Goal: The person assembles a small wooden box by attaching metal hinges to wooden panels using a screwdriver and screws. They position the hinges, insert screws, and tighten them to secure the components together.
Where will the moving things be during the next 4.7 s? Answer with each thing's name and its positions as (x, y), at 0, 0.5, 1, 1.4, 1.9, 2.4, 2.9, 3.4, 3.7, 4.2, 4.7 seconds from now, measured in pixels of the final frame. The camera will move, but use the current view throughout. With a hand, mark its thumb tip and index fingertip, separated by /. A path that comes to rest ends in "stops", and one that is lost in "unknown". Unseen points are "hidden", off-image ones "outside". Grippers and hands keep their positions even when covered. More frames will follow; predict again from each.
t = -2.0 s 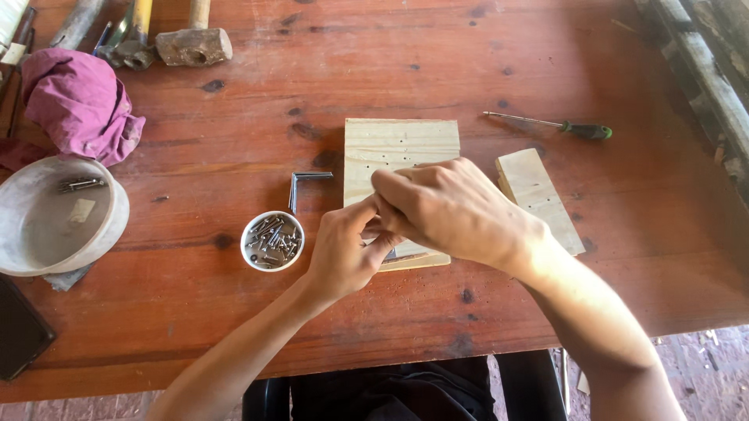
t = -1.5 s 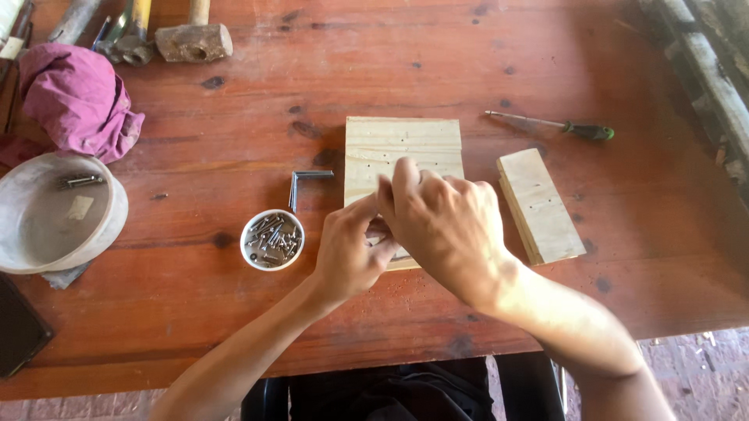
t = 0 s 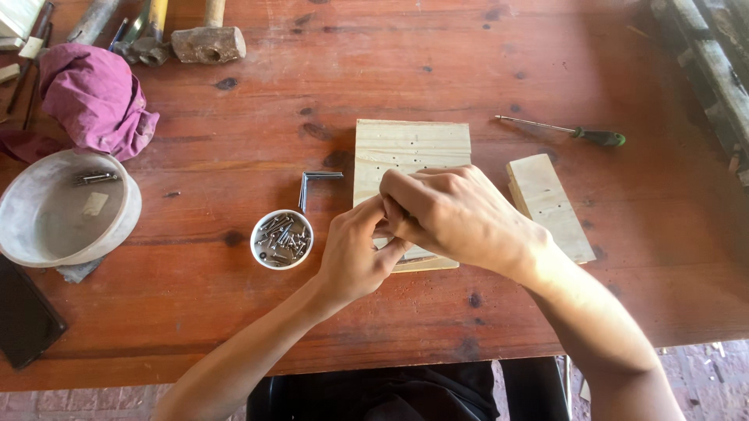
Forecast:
black and yellow screwdriver: hidden hidden (421, 225) (410, 227) (405, 223) (409, 208) (407, 221) (405, 236) (405, 220) stops
left hand: (417, 234)/(397, 229) (416, 240)/(404, 234) (424, 229)/(427, 222) (418, 227)/(416, 230) (406, 221)/(402, 226) (412, 227)/(403, 224) (414, 232)/(403, 228) (398, 254)/(382, 230) (413, 233)/(412, 228) (412, 229)/(406, 229) (411, 226)/(398, 229)
right hand: (387, 200)/(410, 208) (380, 204)/(438, 218) (422, 187)/(445, 199) (399, 205)/(432, 208) (380, 193)/(425, 193) (394, 206)/(413, 202) (383, 215)/(416, 211) (393, 187)/(415, 203) (388, 194)/(411, 196) (377, 205)/(417, 197) (384, 211)/(396, 205)

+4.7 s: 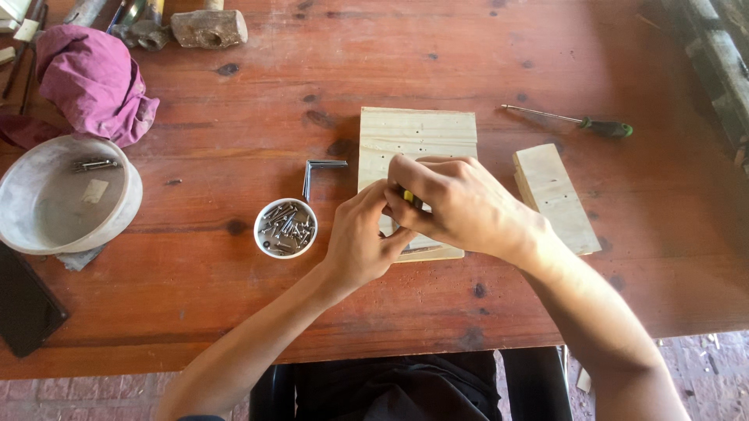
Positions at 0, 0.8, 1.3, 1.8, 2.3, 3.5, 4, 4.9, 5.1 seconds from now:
black and yellow screwdriver: (411, 200) (413, 195) (415, 191) (433, 198) (416, 203) (429, 187) (402, 199) (427, 189) (422, 192)
left hand: (416, 212)/(403, 215) (417, 217)/(411, 227) (415, 222)/(412, 216) (392, 266)/(381, 206) (390, 259)/(384, 205) (433, 210)/(421, 210) (411, 207)/(394, 222) (425, 213)/(423, 206) (429, 215)/(421, 208)
right hand: (390, 196)/(403, 189) (394, 181)/(422, 193) (386, 187)/(420, 185) (409, 184)/(402, 186) (399, 168)/(423, 198) (414, 197)/(429, 193) (393, 215)/(410, 203) (416, 193)/(438, 193) (412, 202)/(432, 198)

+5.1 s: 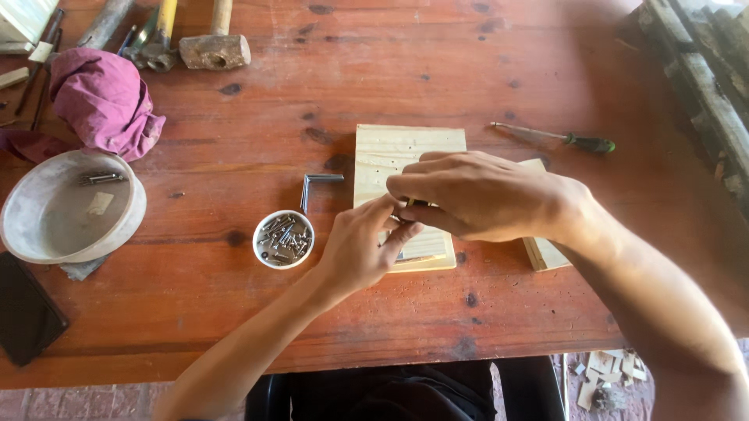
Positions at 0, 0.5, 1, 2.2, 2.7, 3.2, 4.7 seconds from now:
left hand: (419, 227)/(412, 221) (419, 224)/(412, 217) (413, 228)/(419, 216) (409, 231)/(415, 232) (398, 245)/(389, 252) (410, 243)/(402, 235) (398, 244)/(405, 232)
right hand: (402, 214)/(421, 211) (396, 210)/(427, 200) (415, 212)/(420, 214) (377, 224)/(419, 207) (393, 236)/(412, 236) (409, 228)/(414, 234) (386, 215)/(405, 223)

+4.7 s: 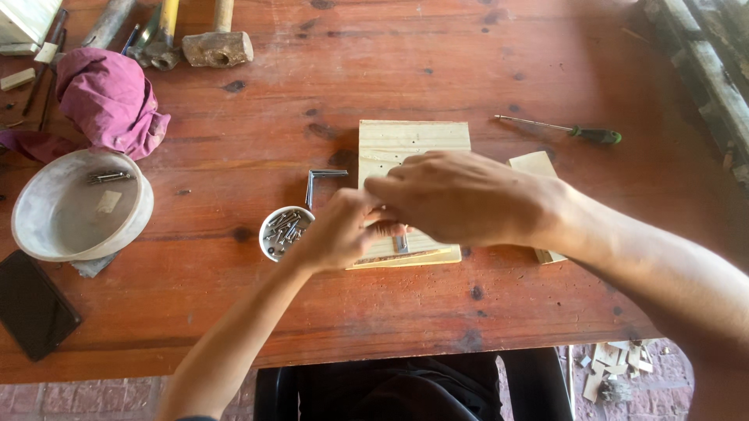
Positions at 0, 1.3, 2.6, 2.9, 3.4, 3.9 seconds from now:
left hand: (403, 236)/(410, 224) (412, 238)/(403, 223) (408, 236)/(402, 219) (418, 238)/(407, 226) (407, 233)/(403, 219) (404, 231)/(409, 214)
right hand: (391, 206)/(410, 214) (387, 219)/(427, 208) (405, 222)/(406, 202) (394, 222)/(427, 225) (396, 213)/(382, 199) (419, 195)/(408, 217)

